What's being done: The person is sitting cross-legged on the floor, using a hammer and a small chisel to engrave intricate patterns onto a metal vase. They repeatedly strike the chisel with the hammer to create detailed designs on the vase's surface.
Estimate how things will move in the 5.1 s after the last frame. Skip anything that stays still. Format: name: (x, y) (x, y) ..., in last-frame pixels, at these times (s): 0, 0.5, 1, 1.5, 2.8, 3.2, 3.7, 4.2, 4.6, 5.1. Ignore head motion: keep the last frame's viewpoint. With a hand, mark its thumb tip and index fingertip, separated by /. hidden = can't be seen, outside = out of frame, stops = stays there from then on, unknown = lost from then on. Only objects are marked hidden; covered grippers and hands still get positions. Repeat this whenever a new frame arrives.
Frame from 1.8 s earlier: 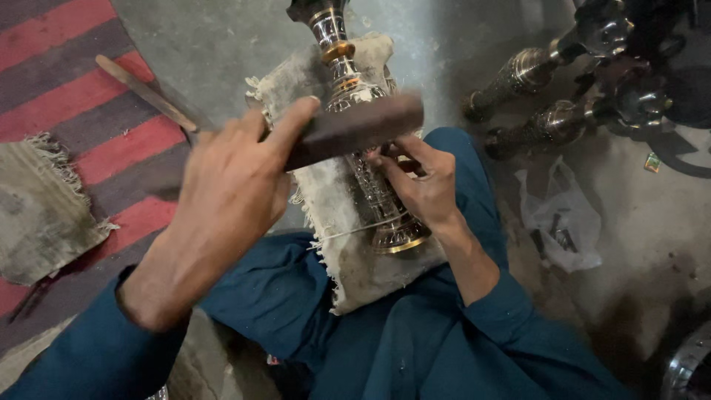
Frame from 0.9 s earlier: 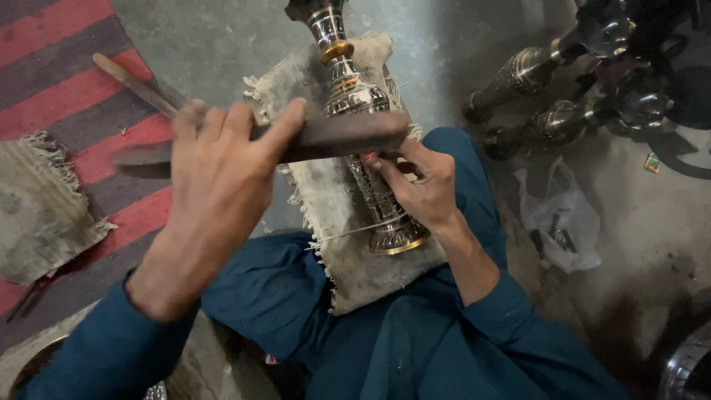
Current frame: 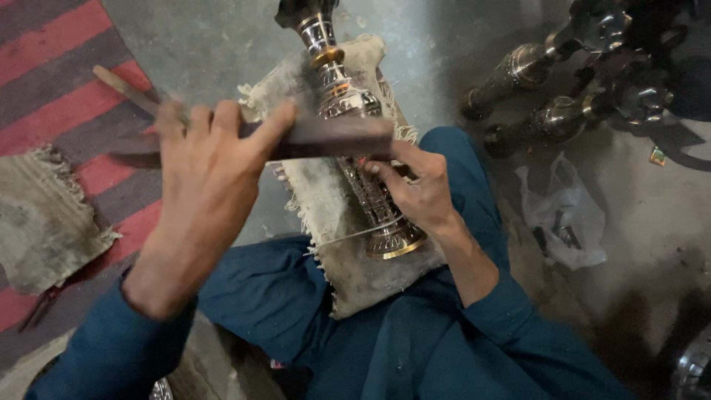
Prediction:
dark wooden mallet stick: (258, 143) (290, 138) (295, 163) (273, 222) (288, 188) (286, 187) (296, 188) (284, 183) (276, 186) (294, 193)
small metal chisel: (381, 154) (388, 149) (420, 132) (368, 155) (368, 157) (368, 156) (375, 155) (368, 159) stops
left hand: (249, 143)/(284, 91) (277, 139)/(316, 90) (269, 202)/(265, 150) (310, 237)/(287, 218) (295, 216)/(281, 165) (293, 208)/(282, 162) (288, 205)/(282, 160) (291, 205)/(278, 156) (293, 205)/(272, 158) (288, 216)/(270, 166)
right hand: (375, 165)/(371, 145) (380, 160)/(379, 143) (416, 137)/(410, 126) (375, 169)/(359, 149) (378, 169)/(359, 158) (379, 167)/(360, 154) (381, 169)/(364, 162) (380, 169)/(360, 158) (381, 169)/(359, 157) (372, 171)/(352, 154)

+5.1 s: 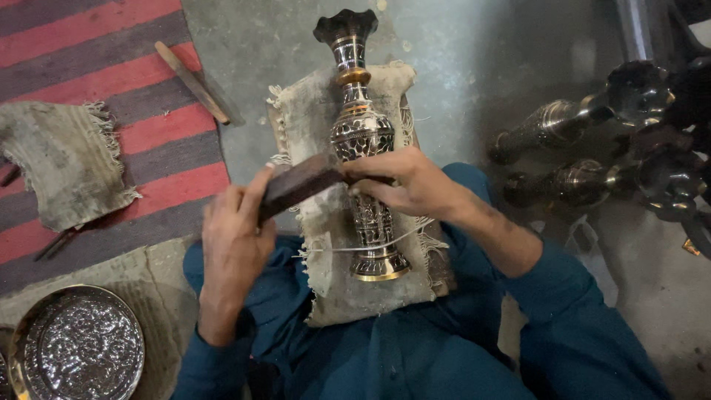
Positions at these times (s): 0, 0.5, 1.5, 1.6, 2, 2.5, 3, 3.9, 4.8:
dark wooden mallet stick: (278, 193) (274, 208) (241, 217) (244, 217) (266, 211) (234, 207) (237, 202) (251, 199) (238, 203)
small metal chisel: (353, 176) (350, 184) (313, 184) (316, 186) (327, 180) (319, 173) (309, 175) (317, 177) (319, 178)
left hand: (269, 213)/(258, 163) (262, 229)/(254, 186) (265, 239)/(231, 202) (265, 236)/(227, 195) (267, 229)/(247, 185) (253, 227)/(217, 190) (249, 225)/(226, 180) (250, 221)/(230, 180) (251, 212)/(232, 171)
right hand: (356, 189)/(340, 169) (356, 198)/(340, 182) (321, 197)/(307, 178) (322, 198)/(309, 179) (337, 192)/(318, 176) (325, 188)/(313, 164) (317, 190)/(304, 170) (319, 190)/(306, 171) (328, 189)/(311, 170)

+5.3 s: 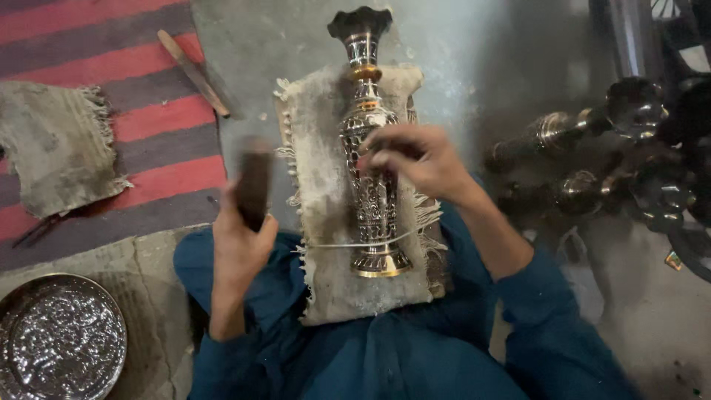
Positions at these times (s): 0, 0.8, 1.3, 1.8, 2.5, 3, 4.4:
dark wooden mallet stick: (253, 191) (278, 167) (281, 163) (284, 148) (274, 151) (288, 142) (283, 173)
small metal chisel: (371, 149) (365, 149) (366, 152) (368, 148) (375, 149) (365, 142) (384, 158)
left hand: (274, 209)/(252, 166) (273, 205)/(259, 149) (273, 192)/(271, 126) (268, 183)/(275, 125) (265, 169)/(282, 118) (270, 178)/(273, 118) (294, 204)/(274, 162)
right hand: (373, 163)/(360, 151) (368, 160)/(361, 137) (371, 161)/(363, 140) (371, 161)/(361, 142) (375, 160)/(365, 144) (370, 153)/(360, 128) (385, 169)/(375, 149)

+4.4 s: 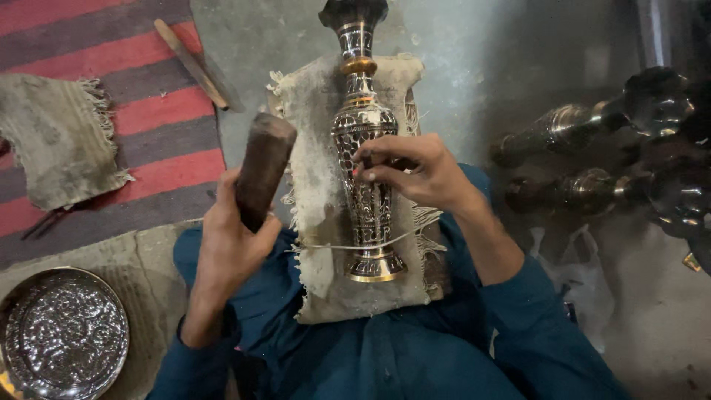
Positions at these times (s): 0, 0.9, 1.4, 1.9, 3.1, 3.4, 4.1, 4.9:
dark wooden mallet stick: (260, 178) (270, 175) (280, 162) (270, 170) (246, 171) (248, 184) (250, 171) (245, 114)
small metal chisel: (368, 162) (376, 162) (370, 161) (380, 162) (367, 166) (412, 125) (390, 155) (385, 162)
left hand: (273, 210)/(249, 166) (263, 193)/(276, 138) (268, 187)/(277, 138) (264, 179)/(281, 131) (264, 192)/(245, 140) (263, 204)/(232, 154) (264, 202)/(241, 154) (263, 111)/(321, 62)
right hand: (370, 174)/(357, 153) (371, 177)/(362, 159) (371, 178)/(363, 162) (376, 178)/(365, 157) (372, 181)/(356, 157) (406, 127)/(399, 112) (382, 158)/(388, 146) (370, 162)/(376, 146)

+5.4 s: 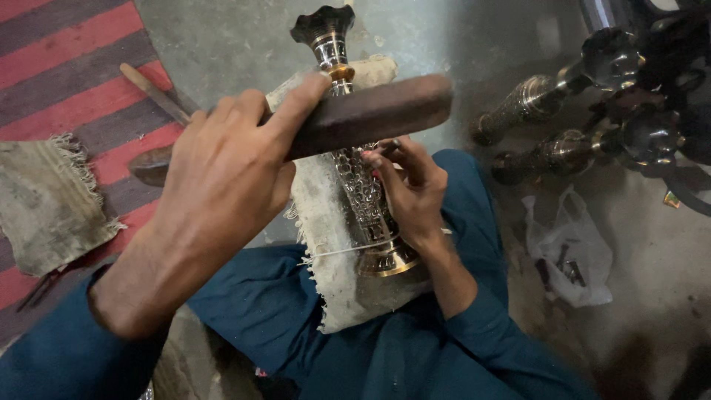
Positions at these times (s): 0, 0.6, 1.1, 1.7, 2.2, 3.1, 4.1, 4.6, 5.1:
dark wooden mallet stick: (298, 130) (263, 128) (307, 121) (298, 114) (280, 187) (290, 281) (297, 254) (307, 256) (296, 246)
small metal chisel: (386, 149) (391, 153) (388, 150) (391, 150) (448, 139) (422, 172) (373, 197) (383, 207) (372, 187)
left hand: (279, 149)/(316, 79) (280, 120)/(325, 85) (286, 112)/(328, 83) (287, 114)/(326, 69) (276, 217)/(271, 160) (428, 276)/(435, 260) (321, 272)/(278, 240) (301, 281)/(298, 230) (308, 276)/(272, 228)
right hand: (376, 159)/(379, 142) (380, 157)/(382, 145) (379, 158)/(379, 145) (378, 158)/(381, 145) (448, 132)/(446, 121) (418, 175)/(417, 159) (383, 214)/(365, 197) (389, 219)/(371, 210) (374, 208)/(362, 192)

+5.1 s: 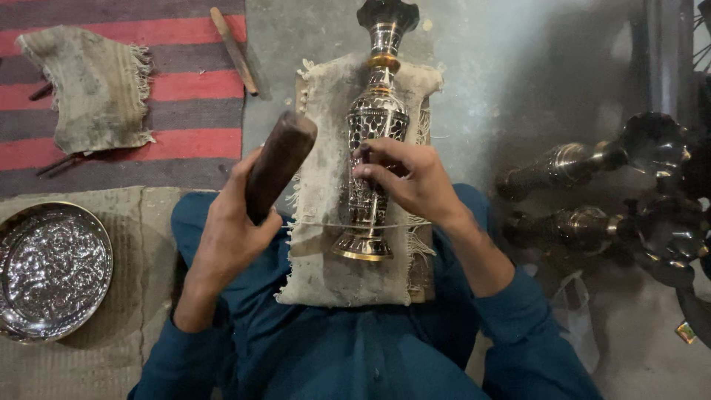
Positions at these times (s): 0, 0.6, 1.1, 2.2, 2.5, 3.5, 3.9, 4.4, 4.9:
dark wooden mallet stick: (273, 172) (278, 164) (275, 160) (279, 154) (273, 165) (274, 197) (288, 215) (263, 218) (263, 218)
small metal chisel: (364, 154) (359, 158) (359, 157) (363, 159) (367, 159) (426, 154) (454, 144) (439, 184) (390, 170)
engraved black and gold metal vase: (377, 131) (377, 131) (377, 131) (377, 131) (377, 131) (377, 131) (377, 131) (375, 128) (360, 123)
left hand: (275, 210)/(259, 147) (259, 202)/(264, 140) (261, 189)/(267, 131) (272, 190)/(266, 128) (261, 189)/(276, 134) (281, 215)/(290, 157) (323, 206)/(317, 164) (379, 254)/(391, 243) (317, 216)/(317, 196)
right hand: (359, 174)/(354, 156) (362, 175)/(354, 154) (362, 176)/(352, 157) (366, 176)/(358, 155) (365, 176)/(357, 157) (396, 155)/(402, 148) (437, 134)/(449, 135) (442, 184)/(444, 172) (385, 174)/(389, 162)

